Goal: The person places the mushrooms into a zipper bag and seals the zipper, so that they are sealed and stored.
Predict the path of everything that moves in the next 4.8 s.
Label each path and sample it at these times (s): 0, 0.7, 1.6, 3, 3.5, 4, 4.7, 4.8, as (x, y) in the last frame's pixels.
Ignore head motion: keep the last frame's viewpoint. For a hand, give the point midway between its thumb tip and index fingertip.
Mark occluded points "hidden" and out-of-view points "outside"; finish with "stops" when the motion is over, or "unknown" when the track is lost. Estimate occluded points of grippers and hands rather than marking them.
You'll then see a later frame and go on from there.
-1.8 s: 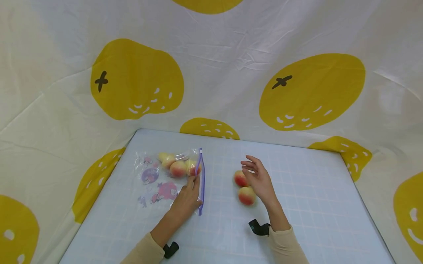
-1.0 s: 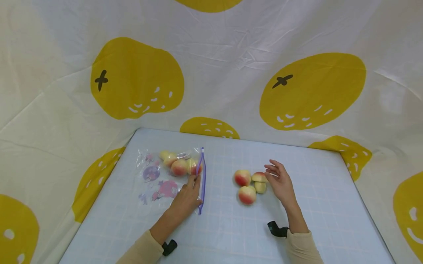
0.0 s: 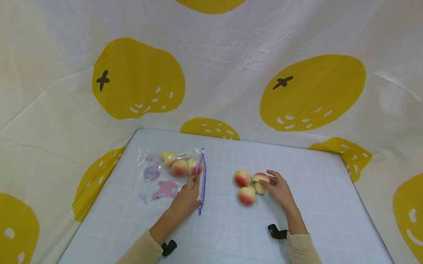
cream toy mushroom with red cap: (260, 183) (253, 171) (209, 169) (193, 168) stops
right hand: (265, 176) (257, 166) (211, 164) (206, 169) (209, 171) (219, 168) (250, 171) (255, 173)

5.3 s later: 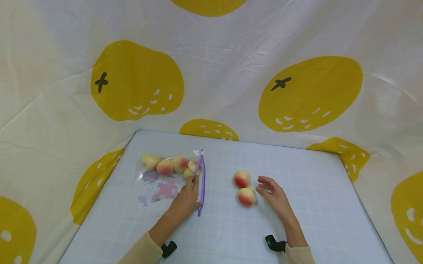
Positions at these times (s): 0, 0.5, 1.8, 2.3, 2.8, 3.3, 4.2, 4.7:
cream toy mushroom with red cap: (247, 197) (246, 196) (248, 190) (235, 176) (221, 165) (209, 169) (203, 170) (203, 171)
right hand: (258, 184) (252, 192) (253, 187) (240, 173) (224, 163) (212, 166) (207, 169) (212, 170)

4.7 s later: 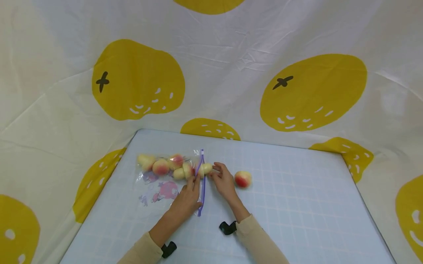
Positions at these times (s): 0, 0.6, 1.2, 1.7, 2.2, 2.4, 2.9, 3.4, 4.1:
cream toy mushroom with red cap: (146, 162) (138, 167) (135, 170) (138, 168) stops
cream toy mushroom with red cap: (161, 166) (154, 171) stops
cream toy mushroom with red cap: (175, 161) (167, 162) (163, 163) (167, 162) stops
cream toy mushroom with red cap: (184, 172) (176, 174) (171, 174) (176, 174) stops
cream toy mushroom with red cap: (204, 170) (196, 173) (189, 174) (193, 172) stops
right hand: (213, 169) (210, 172) (205, 177) (205, 178) (217, 174) (225, 171) (243, 168) (247, 174) (246, 177)

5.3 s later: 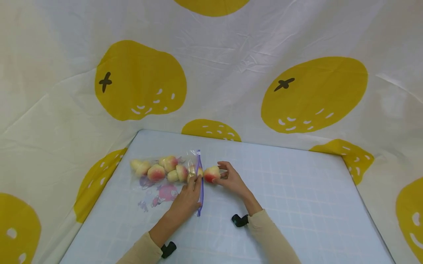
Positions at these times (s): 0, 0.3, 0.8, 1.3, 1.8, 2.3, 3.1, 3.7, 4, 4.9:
cream toy mushroom with red cap: (156, 172) (156, 172) (150, 177) (142, 178) stops
cream toy mushroom with red cap: (169, 163) (169, 163) (161, 167) (159, 167) (159, 167) (159, 167) (159, 167) (159, 167) (159, 167) hidden
cream toy mushroom with red cap: (178, 174) (178, 174) (169, 178) stops
cream toy mushroom with red cap: (196, 173) (196, 173) (186, 175) (175, 165) stops
cream toy mushroom with red cap: (212, 175) (207, 173) (204, 173) (199, 174) (193, 172) (185, 173) stops
left hand: (199, 192) (200, 192) (198, 191) (196, 191) (197, 191) (197, 192) (198, 189) (194, 181) (189, 169) (187, 148)
right hand: (215, 172) (210, 171) (205, 172) (202, 173) (199, 171) (202, 172) (207, 171) (211, 170) (211, 169) (208, 161)

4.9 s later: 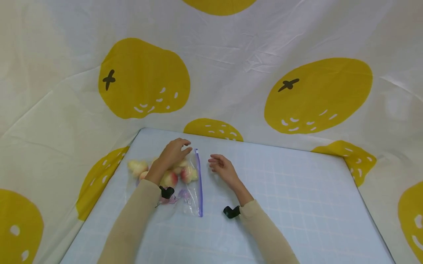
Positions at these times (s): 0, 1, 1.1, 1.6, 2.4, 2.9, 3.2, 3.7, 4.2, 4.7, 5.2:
right hand: (210, 161) (198, 153) (196, 153) (195, 154) (195, 157) (195, 159) (196, 160) (196, 164) (196, 167) (196, 169) (197, 171)

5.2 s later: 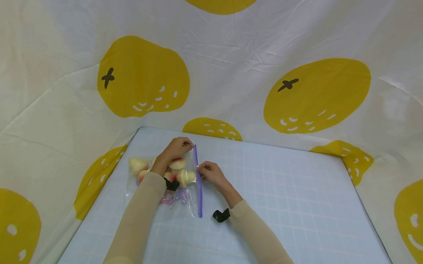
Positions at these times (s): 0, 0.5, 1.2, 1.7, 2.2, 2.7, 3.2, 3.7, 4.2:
right hand: (196, 171) (197, 173) (197, 177) (197, 181) (197, 185) (198, 189) (200, 194) (202, 200) (203, 210)

